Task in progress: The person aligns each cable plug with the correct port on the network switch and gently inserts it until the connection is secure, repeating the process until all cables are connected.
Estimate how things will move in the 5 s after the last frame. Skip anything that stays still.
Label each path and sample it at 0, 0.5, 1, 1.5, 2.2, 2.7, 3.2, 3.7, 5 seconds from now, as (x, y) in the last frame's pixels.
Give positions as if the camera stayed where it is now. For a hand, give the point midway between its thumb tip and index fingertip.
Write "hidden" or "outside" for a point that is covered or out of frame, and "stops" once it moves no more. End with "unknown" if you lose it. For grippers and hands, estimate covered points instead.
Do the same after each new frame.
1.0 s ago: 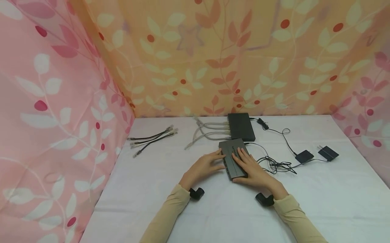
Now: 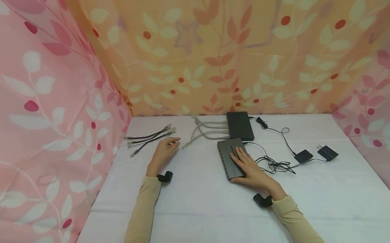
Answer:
short black network cable: (150, 140) (148, 142) (148, 142) (150, 146) (159, 153) (167, 152) (174, 158) (180, 161) (189, 178)
left hand: (178, 142) (169, 134) (168, 136) (170, 137) (180, 139) (190, 145) (200, 151) (206, 156) (224, 176)

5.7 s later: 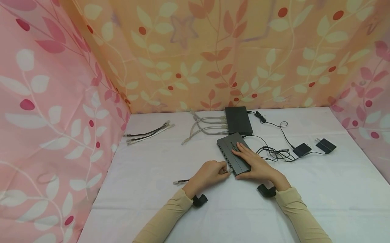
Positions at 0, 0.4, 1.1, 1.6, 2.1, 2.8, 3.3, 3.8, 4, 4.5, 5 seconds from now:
short black network cable: (187, 180) (187, 183) (184, 190) (184, 190) (189, 183) (195, 180) (197, 178) (193, 180) (187, 181) (205, 178) (205, 178)
left hand: (227, 175) (227, 176) (229, 175) (231, 174) (229, 176) (229, 175) (232, 175) (232, 174) (228, 174) (209, 159) (180, 141)

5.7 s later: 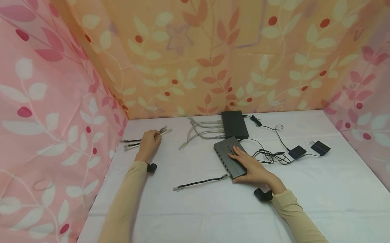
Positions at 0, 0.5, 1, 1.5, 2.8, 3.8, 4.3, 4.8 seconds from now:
short white network cable: (138, 145) (139, 145) (141, 145) (141, 153) (151, 162) (163, 174) (170, 180) (174, 184)
left hand: (159, 135) (161, 135) (164, 135) (164, 137) (178, 145) (199, 160) (208, 165) (215, 170)

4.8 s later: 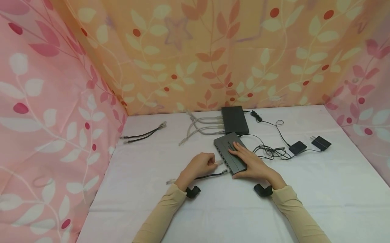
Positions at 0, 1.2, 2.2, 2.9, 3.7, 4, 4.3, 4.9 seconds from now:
short white network cable: (174, 180) (221, 165) (222, 164) (220, 166) (199, 176) stops
short black network cable: (146, 137) (146, 137) (146, 137) (146, 137) (146, 137) (146, 137) (146, 137) (138, 140)
left hand: (215, 166) (219, 167) (220, 167) (217, 166) (180, 146) (169, 139) (163, 132) (159, 128)

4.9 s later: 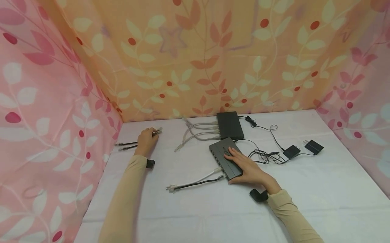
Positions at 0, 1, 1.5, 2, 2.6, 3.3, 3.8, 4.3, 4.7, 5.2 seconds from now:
short black network cable: (133, 146) (133, 147) (135, 146) (140, 150) (147, 156) (150, 170) (158, 173) (194, 155) (198, 159) (204, 163)
left hand: (155, 134) (156, 135) (159, 134) (164, 137) (172, 141) (184, 146) (194, 151) (200, 155) (202, 160) (207, 166)

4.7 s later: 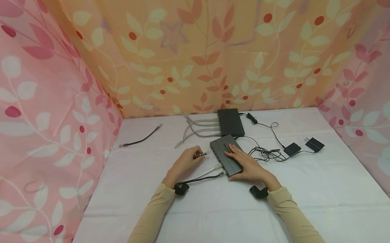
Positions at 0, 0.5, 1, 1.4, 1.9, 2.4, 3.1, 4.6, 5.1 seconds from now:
short black network cable: (198, 156) (204, 159) (208, 159) (209, 159) (212, 157) (211, 156) (197, 163) stops
short black network cable: (143, 140) (143, 140) (143, 140) (143, 140) (143, 140) (143, 140) (143, 140) (143, 140) (135, 143)
left hand: (203, 157) (207, 163) (211, 163) (212, 163) (213, 163) (213, 163) (206, 161) (164, 137) (156, 131)

